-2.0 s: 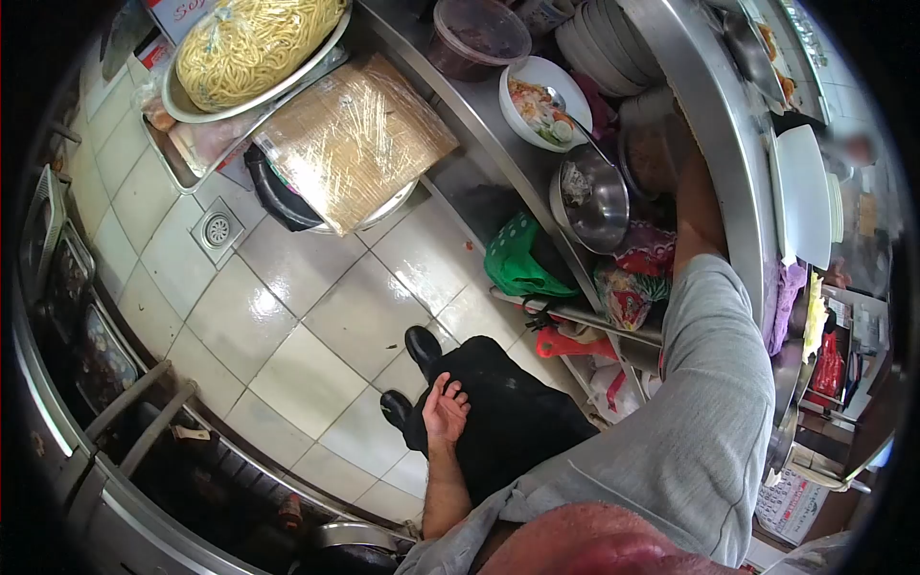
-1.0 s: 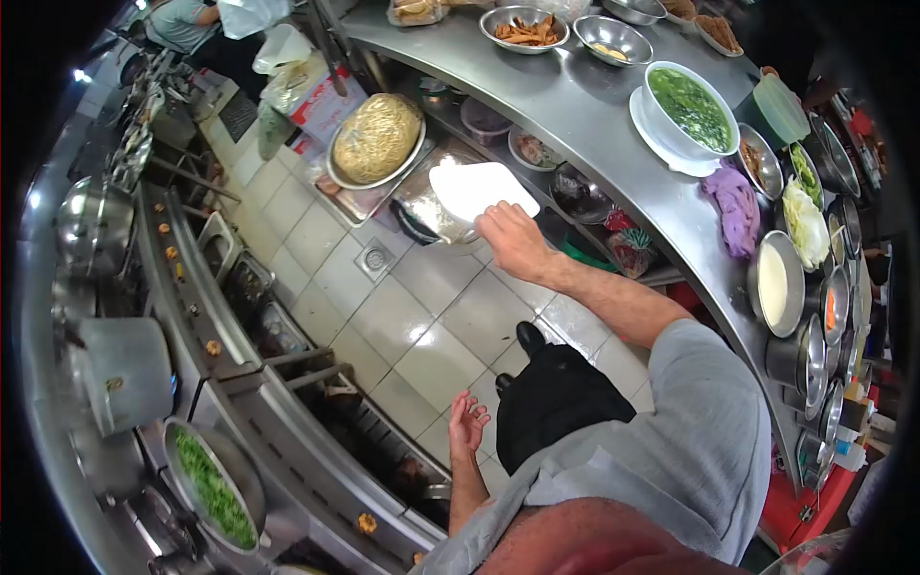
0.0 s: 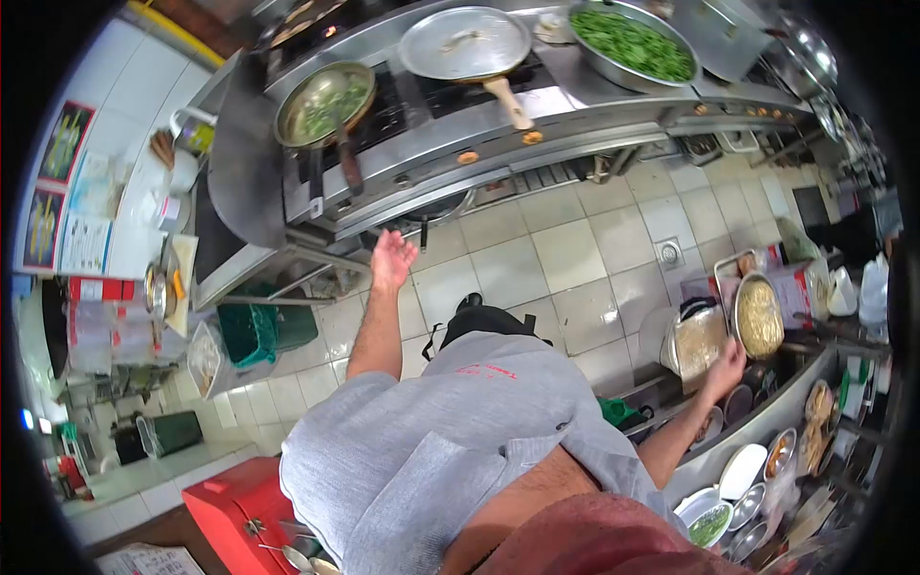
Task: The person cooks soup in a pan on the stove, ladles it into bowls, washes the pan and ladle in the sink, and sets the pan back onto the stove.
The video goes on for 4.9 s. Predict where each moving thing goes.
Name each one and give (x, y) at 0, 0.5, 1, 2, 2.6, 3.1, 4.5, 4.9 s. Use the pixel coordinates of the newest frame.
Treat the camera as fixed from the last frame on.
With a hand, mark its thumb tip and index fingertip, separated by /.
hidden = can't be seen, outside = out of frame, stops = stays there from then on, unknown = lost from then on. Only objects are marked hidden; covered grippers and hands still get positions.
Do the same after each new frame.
frying pan with black, silver-tipped handle: (325, 105) (327, 106) (485, 49) (802, 468) (801, 481) (803, 481) (800, 499) (817, 461)
metal ladle with wooden handle: (342, 141) (341, 140) (514, 136) (748, 524) (722, 510) (753, 522) (757, 494) (783, 419)
left hand: (384, 232)/(398, 234) (330, 164)/(342, 165) (403, 188)/(411, 191) (725, 445)/(732, 436) (737, 423)/(745, 418) (742, 422)/(749, 417) (760, 442)/(761, 432) (782, 408)/(780, 403)
right hand: (729, 341)/(735, 341) (332, 147)/(330, 165) (527, 275)/(535, 247) outside/(697, 568) (655, 525)/(678, 536) (680, 556)/(712, 557) (747, 484)/(749, 487) (717, 504)/(709, 496)

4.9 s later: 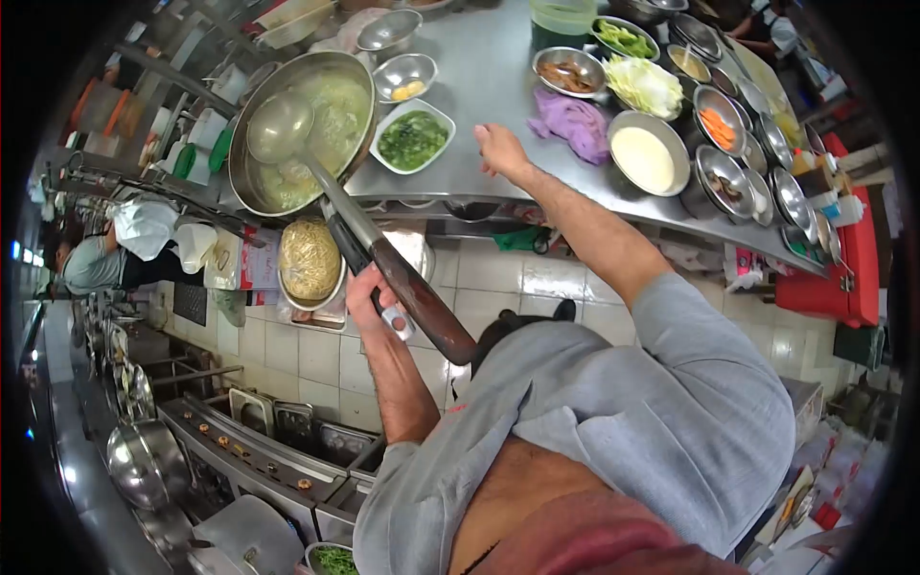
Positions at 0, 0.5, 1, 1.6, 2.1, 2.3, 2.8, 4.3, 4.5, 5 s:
white square bowl: (413, 138) (430, 134) (758, 258) (844, 420) (857, 429) (863, 427) hidden hidden hidden hidden
frying pan with black, silver-tipped handle: (302, 134) (315, 95) (763, 73) hidden hidden hidden hidden hidden hidden (890, 340)
metal ladle with wooden handle: (349, 213) (334, 184) (714, 143) (874, 361) (887, 382) (887, 383) hidden hidden (891, 336) (886, 342)
left hand: (372, 268)/(373, 276) (339, 242)/(357, 252) (691, 203)/(687, 181) (867, 356)/(864, 364) (883, 378)/(882, 377) (883, 379)/(882, 380) unknown
right hand: (470, 130)/(471, 140) (461, 140)/(457, 145) (751, 263)/(742, 252) (829, 435)/(827, 431) (845, 446)/(844, 442) (852, 442)/(852, 439) (876, 418)/(875, 415) unknown

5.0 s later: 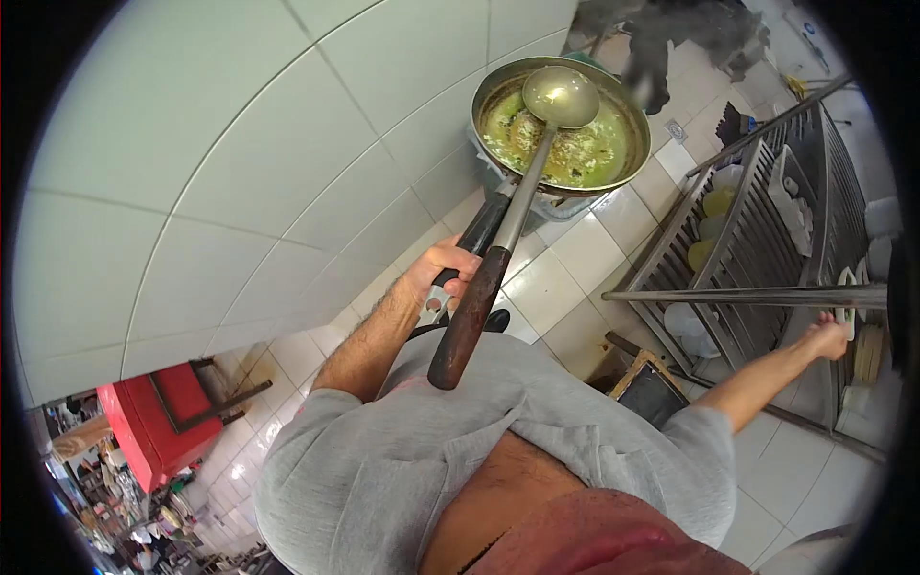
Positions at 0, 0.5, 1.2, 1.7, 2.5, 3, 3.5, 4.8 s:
frying pan with black, silver-tipped handle: (561, 126) (532, 144) (222, 478) outside outside hidden outside hidden
metal ladle with wooden handle: (516, 213) (501, 234) (243, 569) hidden hidden hidden hidden hidden
left hand: (474, 258)/(484, 254) (465, 274)/(455, 287) (333, 540)/(340, 553) outside outside outside outside unknown
right hand: (837, 309)/(834, 307) (530, 185)/(487, 234) (297, 544)/(310, 539) (163, 490)/(154, 509) outside outside outside outside

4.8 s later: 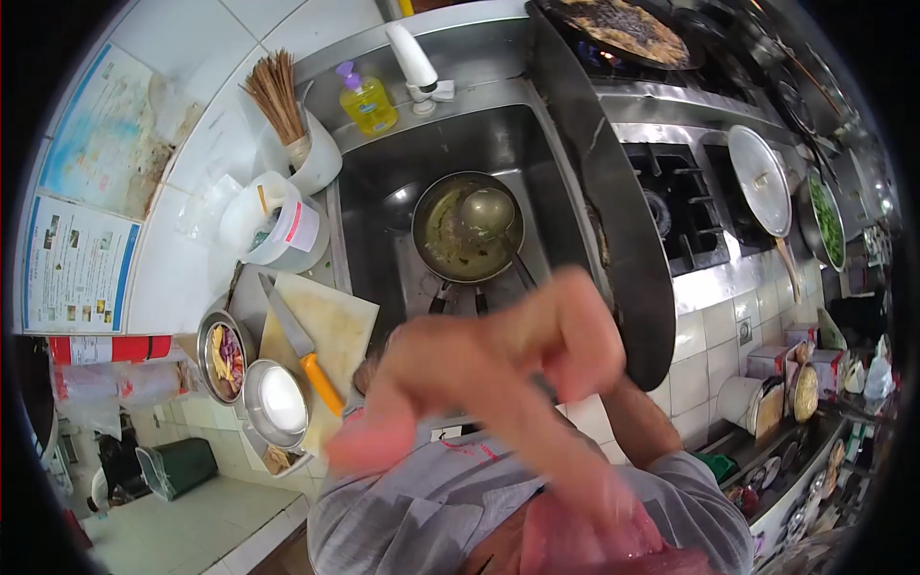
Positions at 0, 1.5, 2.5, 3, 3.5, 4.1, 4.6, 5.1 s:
frying pan with black, silver-tipped handle: (467, 227) (467, 229) (459, 224) (397, 251) (436, 234) (437, 250) (439, 246) (452, 236)
metal ladle with wooden handle: (519, 267) (467, 286) (493, 271) (528, 282) (511, 294) stops
blue-green scouring sponge: hidden (265, 234) (265, 234) (265, 234) (265, 234) (257, 235) (243, 228) (414, 176)
left hand: (325, 406)/(559, 469) (434, 266)/(423, 279) (475, 269)/(473, 275) (438, 328)/(435, 328) (451, 295)/(443, 303) (463, 298)/(459, 310) (465, 300)/(462, 308) (456, 304)/(449, 305)
right hand: (540, 330)/(539, 303) (499, 315)/(504, 304) (508, 263)/(502, 265) (538, 314)/(538, 297) (491, 240)/(492, 228) (263, 238)/(258, 226) (242, 215)/(244, 201) (421, 167)/(412, 160)

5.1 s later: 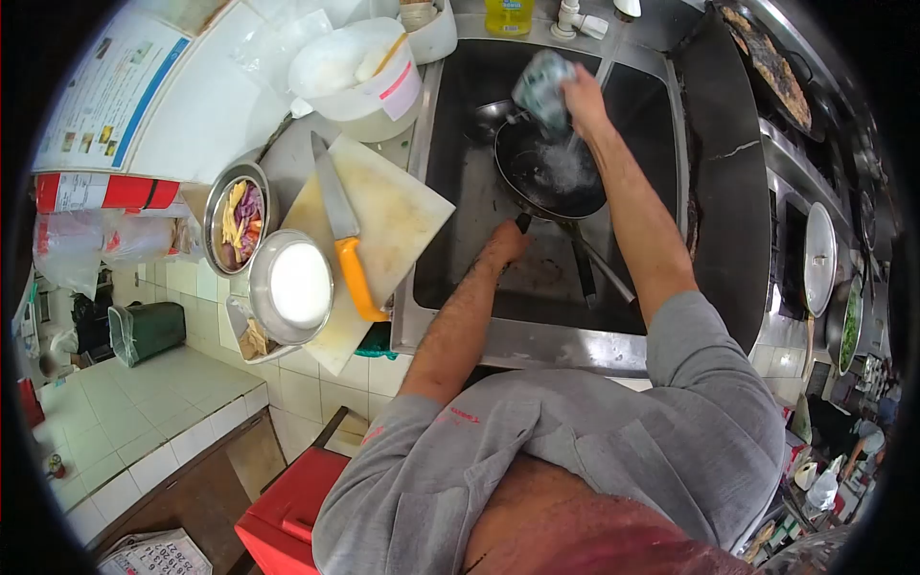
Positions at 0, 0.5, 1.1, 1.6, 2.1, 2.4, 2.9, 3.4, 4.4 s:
frying pan with black, silver-tipped handle: (551, 167) (551, 156) (544, 157) (548, 159) (550, 156) (549, 159) (546, 164) (557, 158) (583, 157)
blue-green scouring sponge: (543, 89) (554, 153) (519, 142) (535, 191) (586, 183) (541, 183) (455, 15) (334, 75) (334, 75)
left hand: (526, 238)/(515, 235) (530, 238)/(516, 228) (521, 241)/(509, 230) (525, 239)/(513, 227) (525, 232)/(511, 220) (527, 236)/(515, 226) (533, 233)/(521, 232) (553, 199)/(553, 209) (585, 194)/(585, 196)
right hand: (557, 83)/(549, 72) (548, 166)/(558, 159) (526, 160)/(521, 149) (541, 195)/(525, 185) (575, 181)/(575, 170) (530, 186)/(529, 183) (461, 17)/outside (466, 42)/(466, 29) (587, 103)/(581, 99)

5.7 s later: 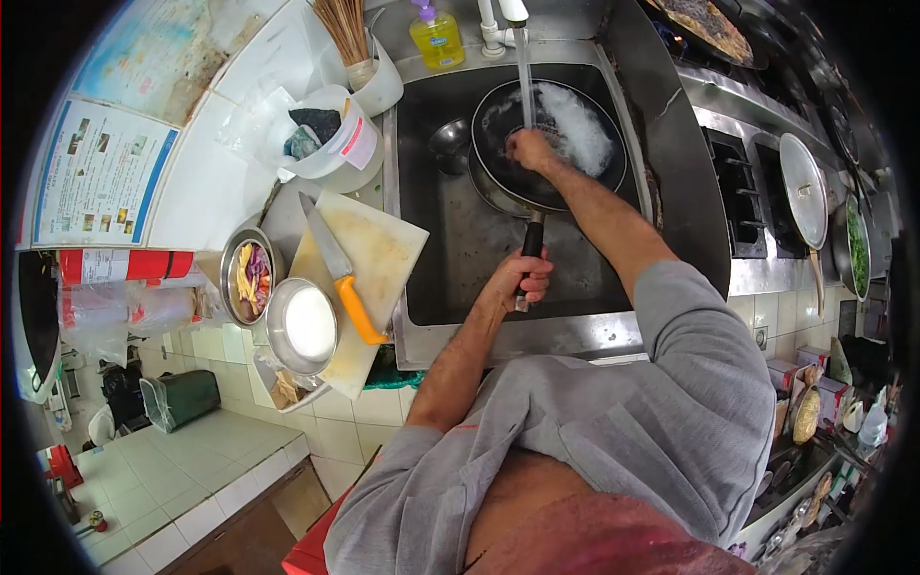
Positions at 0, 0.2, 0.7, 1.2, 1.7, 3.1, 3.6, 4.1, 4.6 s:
frying pan with black, silver-tipped handle: (548, 147) (538, 148) (532, 145) (525, 154) (521, 139) (530, 140) (532, 151) (526, 148) (488, 196)
left hand: (547, 266)/(540, 256) (542, 270)/(534, 260) (537, 271)/(530, 262) (533, 272)/(528, 263) (532, 260)/(525, 252) (525, 253)/(524, 247) (534, 270)/(528, 260) (523, 277)/(514, 269) (485, 346)/(471, 332)
right hand: (520, 146)/(524, 140) (519, 146)/(517, 144) (509, 139)/(504, 136) (513, 158)/(514, 155) (466, 162)/(466, 171) (506, 161)/(506, 166) (471, 115)/(464, 132) (521, 52)/(530, 36) (528, 34)/(520, 38)

